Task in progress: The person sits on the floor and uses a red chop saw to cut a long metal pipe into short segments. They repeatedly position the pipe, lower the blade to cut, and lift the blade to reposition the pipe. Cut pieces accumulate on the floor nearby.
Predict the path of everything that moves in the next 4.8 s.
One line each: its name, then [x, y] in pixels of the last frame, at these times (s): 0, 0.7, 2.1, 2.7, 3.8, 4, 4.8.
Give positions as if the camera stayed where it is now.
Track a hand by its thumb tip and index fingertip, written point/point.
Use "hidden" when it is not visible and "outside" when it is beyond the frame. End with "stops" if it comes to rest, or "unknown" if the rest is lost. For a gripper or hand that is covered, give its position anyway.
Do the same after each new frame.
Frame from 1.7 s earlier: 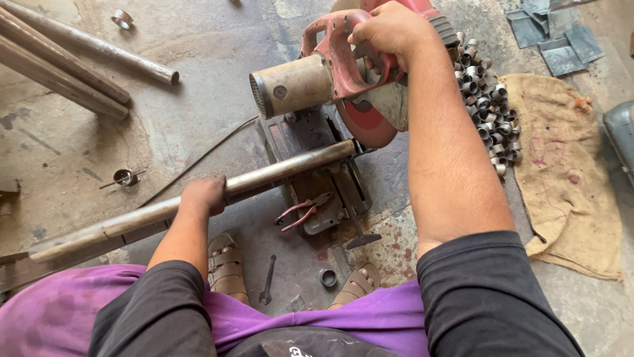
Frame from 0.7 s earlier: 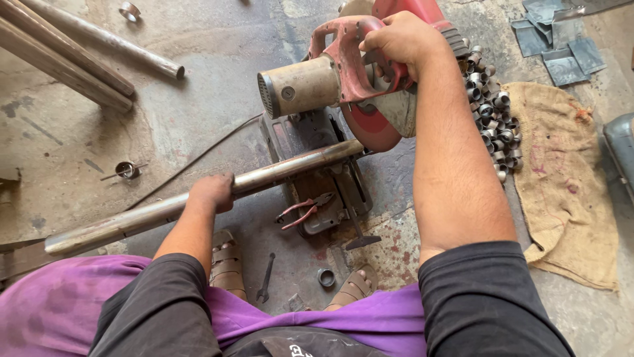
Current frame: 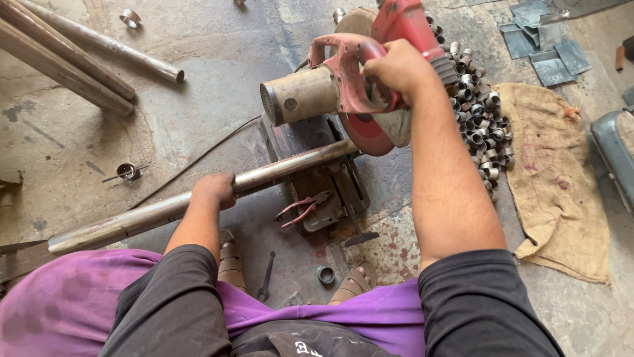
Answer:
red chop saw: [354, 85] [354, 97] [354, 99] [354, 103] [355, 111] [356, 112] [357, 118]
right hand: [366, 73]/[367, 67] [366, 91]/[368, 82] [368, 98]/[371, 90] [368, 105]/[373, 94] [371, 120]/[374, 106] [370, 122]/[374, 109] [373, 133]/[376, 119]

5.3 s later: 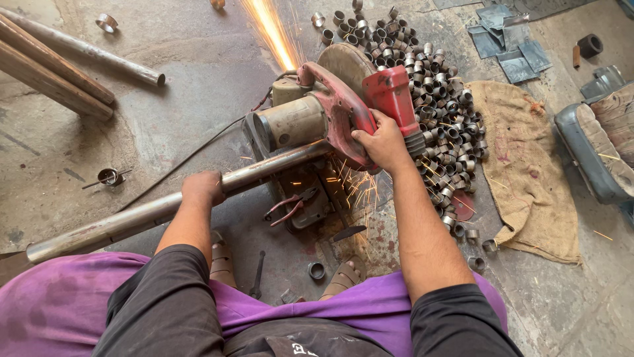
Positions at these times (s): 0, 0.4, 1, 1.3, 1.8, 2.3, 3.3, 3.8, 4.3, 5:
long steel pipe: [182, 198] [182, 198] [184, 199] [185, 198] [180, 193] [192, 188] [189, 190] stops
red chop saw: [338, 116] [338, 117] [339, 118] [340, 115] [325, 71] [323, 69] [324, 86] stops
left hand: [222, 196]/[217, 183] [226, 200]/[217, 183] [228, 202]/[219, 183] [223, 197]/[219, 183] [210, 191]/[208, 177] [226, 190]/[218, 171] stops
right hand: [354, 133]/[356, 118] [355, 136]/[357, 120] [356, 137]/[358, 121] [356, 133]/[359, 116] [330, 45]/[333, 43] [328, 46]/[333, 42] [336, 81]/[338, 77] [336, 84]/[338, 80] stops

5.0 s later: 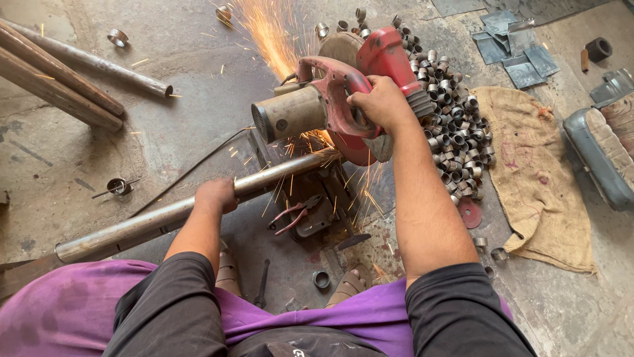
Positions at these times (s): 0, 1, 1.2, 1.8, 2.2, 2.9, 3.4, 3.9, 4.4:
red chop saw: [340, 103] [340, 109] [340, 110] [341, 114] [342, 115] [342, 120] [344, 123] stops
right hand: [352, 100]/[353, 93] [354, 110]/[356, 100] [354, 112]/[357, 102] [354, 118]/[358, 109] [355, 123]/[359, 111] [357, 131]/[360, 118] [359, 138]/[362, 126] [360, 143]/[363, 129] [360, 145]/[364, 132]

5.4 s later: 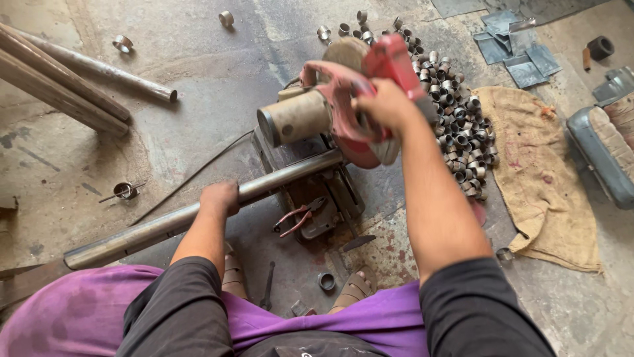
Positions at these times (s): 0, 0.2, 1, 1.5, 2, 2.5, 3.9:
long steel pipe: [204, 208] [200, 206] [215, 200] [211, 197] stops
red chop saw: [344, 105] [338, 90] [336, 87] [335, 93] [334, 100] stops
left hand: [230, 203]/[232, 190] [225, 199]/[227, 188] [243, 201]/[238, 183] [240, 197]/[234, 183] [241, 198]/[233, 183] [239, 198]/[235, 184] [239, 193]/[236, 183]
right hand: [358, 105]/[356, 96] [344, 72]/[345, 68] [341, 65]/[344, 63] [343, 79]/[342, 76] [346, 93]/[348, 89] [345, 94]/[348, 90] [348, 100]/[350, 93]

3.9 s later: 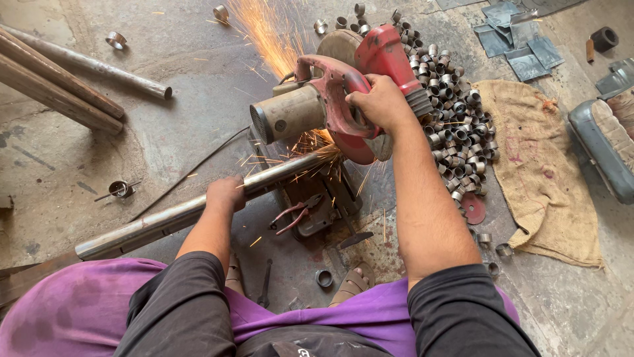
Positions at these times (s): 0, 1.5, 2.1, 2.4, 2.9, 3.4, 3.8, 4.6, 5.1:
red chop saw: [338, 103] [340, 111] [342, 115] [342, 117] [343, 120] [344, 122] [343, 123] [345, 123] [343, 112]
left hand: [240, 196]/[237, 185] [239, 196]/[239, 186] [243, 196]/[241, 186] [242, 195]/[240, 186] [241, 194]/[241, 186] [241, 194]/[241, 186] [245, 196]/[242, 185] [252, 207]/[242, 186] [242, 196]/[242, 184]
right hand: [349, 99]/[351, 92] [354, 118]/[357, 103] [356, 126]/[360, 110] [357, 129]/[360, 115] [359, 135]/[361, 120] [360, 140]/[362, 125] [360, 141]/[363, 127] [362, 145]/[366, 129] [361, 123]/[363, 111]

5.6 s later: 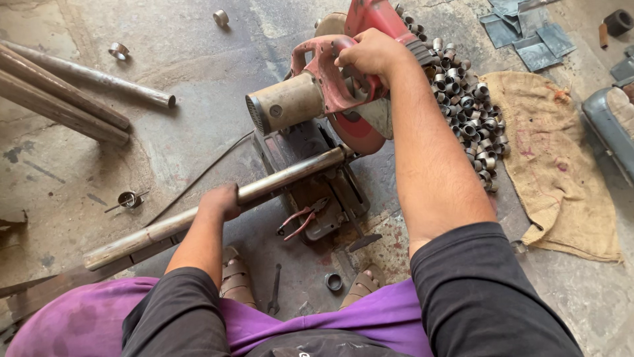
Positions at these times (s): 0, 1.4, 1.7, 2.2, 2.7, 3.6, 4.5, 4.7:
red chop saw: [339, 89] [333, 86] [330, 88] [331, 93] [333, 103] [334, 107] stops
left hand: [236, 208]/[234, 193] [255, 209]/[246, 188] [248, 206]/[241, 190] stops
right hand: [342, 65]/[343, 61] [335, 61]/[337, 59] [334, 63]/[335, 59] [335, 73]/[337, 73] [342, 98]/[342, 86] [345, 106]/[348, 98] stops

